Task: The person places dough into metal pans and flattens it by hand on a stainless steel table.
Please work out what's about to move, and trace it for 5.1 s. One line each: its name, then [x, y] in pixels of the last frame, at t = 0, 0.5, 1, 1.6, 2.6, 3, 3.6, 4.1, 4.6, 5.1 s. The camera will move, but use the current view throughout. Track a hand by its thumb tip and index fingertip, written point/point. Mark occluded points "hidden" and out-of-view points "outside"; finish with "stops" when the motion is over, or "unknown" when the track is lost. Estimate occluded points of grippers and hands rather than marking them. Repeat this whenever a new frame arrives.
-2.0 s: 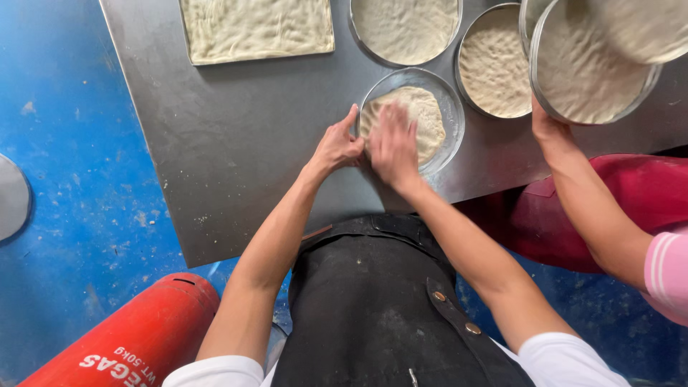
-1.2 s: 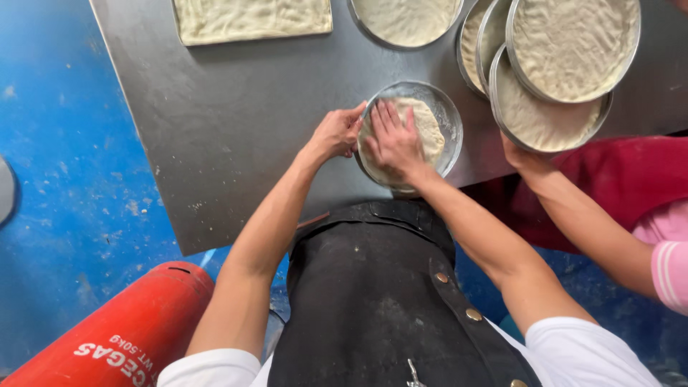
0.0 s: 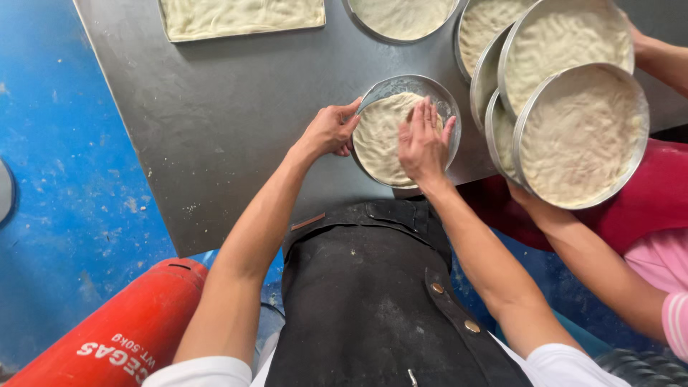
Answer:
round metal pan with dough: [405, 131] [405, 139] [404, 140] [406, 129] [407, 131] [404, 135] [412, 111] [404, 134] [408, 129] [415, 130]
right hand: [399, 128]/[418, 106] [369, 130]/[385, 96] [353, 143]/[362, 112] [365, 109]/[376, 90] [377, 112]/[392, 88] [360, 125]/[371, 102] [369, 98]/[375, 76] [387, 127]/[401, 98] [369, 125]/[380, 96] [365, 136]/[380, 104]

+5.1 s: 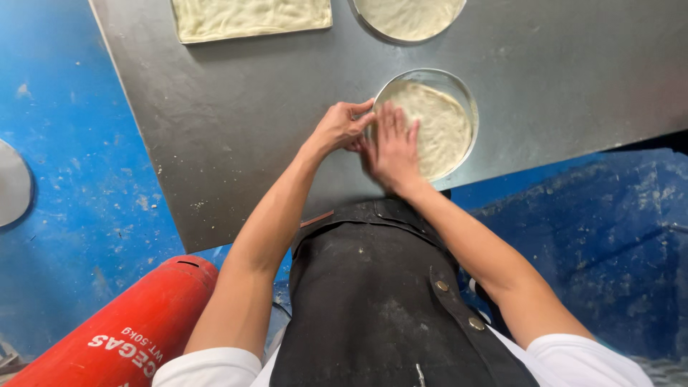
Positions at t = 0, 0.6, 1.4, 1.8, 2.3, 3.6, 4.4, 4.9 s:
round metal pan with dough: [424, 126] [416, 135] [423, 122] [416, 137] [418, 139] [426, 129] [410, 133] [377, 134]
left hand: [372, 114]/[374, 100] [375, 116]/[382, 108] [373, 117]/[377, 104] [371, 115]/[378, 104] [374, 117]/[382, 106] [373, 115]/[376, 120] [361, 116]/[365, 102] [363, 158]/[347, 125]
right hand: [373, 133]/[388, 100] [392, 118]/[407, 95] [391, 97]/[406, 73] [370, 144]/[379, 117] [391, 121]/[406, 98] [378, 127]/[386, 106] [368, 133]/[381, 103] [432, 154]/[448, 133]

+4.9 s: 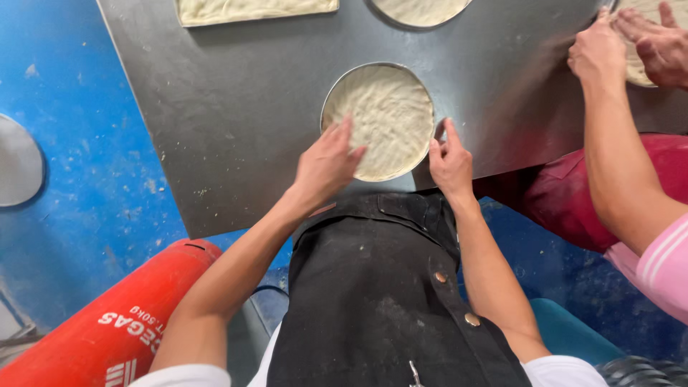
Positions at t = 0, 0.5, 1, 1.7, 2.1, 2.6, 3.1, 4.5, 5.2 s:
round metal pan with dough: [377, 121] [372, 129] [370, 137] [397, 144] [491, 23] outside stops
left hand: [364, 146]/[346, 114] [394, 126]/[377, 83] [393, 116]/[379, 80] [302, 118]/[288, 89] [303, 119]/[290, 90] [303, 123]/[289, 95] [292, 94]/[273, 77] [293, 84]/[270, 57] [294, 86]/[271, 58]
right hand: [435, 141]/[452, 118] [419, 138]/[427, 113] [418, 140]/[422, 139] [438, 161]/[433, 149] [515, 67]/[514, 70] [424, 97]/[436, 77] [427, 98]/[437, 80] [414, 99]/[428, 73] [415, 101]/[430, 76]

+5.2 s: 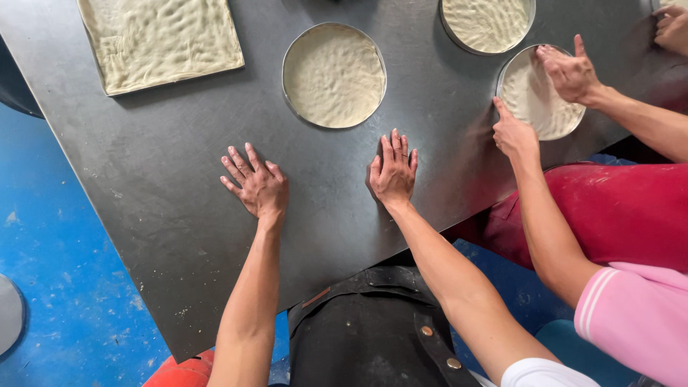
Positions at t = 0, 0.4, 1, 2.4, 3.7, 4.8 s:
left hand: [268, 165]/[245, 145] [270, 165]/[248, 145] [272, 165]/[250, 145] [273, 166]/[250, 146] [294, 194]/[279, 173] [304, 191]/[287, 169]
right hand: [377, 160]/[384, 138] [379, 160]/[387, 137] [376, 156]/[386, 130] [370, 145]/[378, 119] [369, 145]/[379, 119] [368, 137]/[371, 111]

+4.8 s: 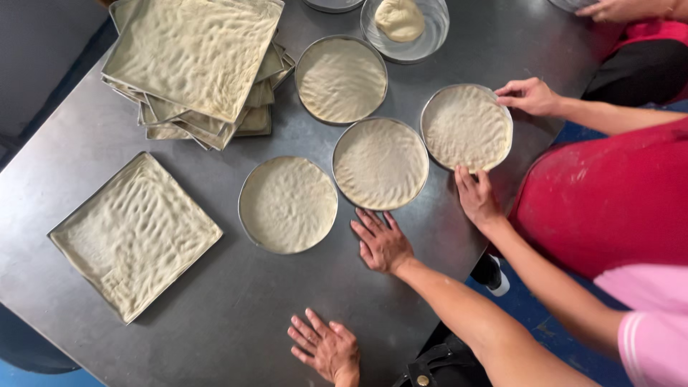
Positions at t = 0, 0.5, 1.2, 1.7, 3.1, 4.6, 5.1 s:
round metal pan with dough: [332, 3] [332, 3] [332, 3] [332, 3] [374, 129] [338, 341] [350, 354]
left hand: [332, 324]/[307, 312] outside [305, 321]/[273, 318] [310, 316]/[280, 316] [300, 300]/[275, 292] [355, 355]/[333, 324] [306, 347]/[302, 330]
right hand: [364, 247]/[354, 224] [362, 259]/[359, 236] [364, 261]/[368, 244] [365, 63]/[360, 54] [386, 151]/[386, 152] [341, 352]/[336, 315] [334, 353]/[326, 313]

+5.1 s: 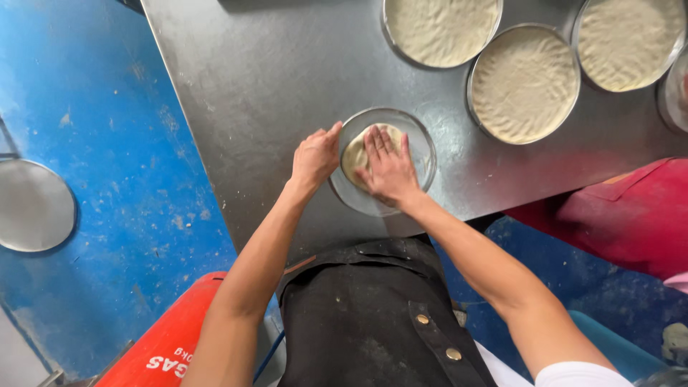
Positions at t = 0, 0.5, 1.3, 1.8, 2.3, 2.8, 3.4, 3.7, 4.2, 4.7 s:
round metal pan with dough: [382, 161] [390, 159] [394, 153] [397, 152] [403, 157] [411, 144] [411, 144] [417, 146] [412, 137] [412, 142]
left hand: [336, 134]/[341, 118] [341, 133]/[347, 118] [349, 134]/[356, 116] [350, 141]/[361, 117] [352, 141]/[365, 117] [364, 132]/[368, 120] [359, 134]/[366, 116] [363, 138]/[371, 120] [351, 133]/[356, 111] [359, 130]/[361, 109]
right hand: [360, 155]/[372, 118] [349, 157]/[360, 125] [371, 153]/[384, 125] [351, 184]/[358, 152] [361, 145]/[372, 117] [367, 163]/[372, 134] [375, 157]/[391, 125] [373, 144]/[387, 116] [357, 138]/[369, 107] [381, 136]/[404, 105]

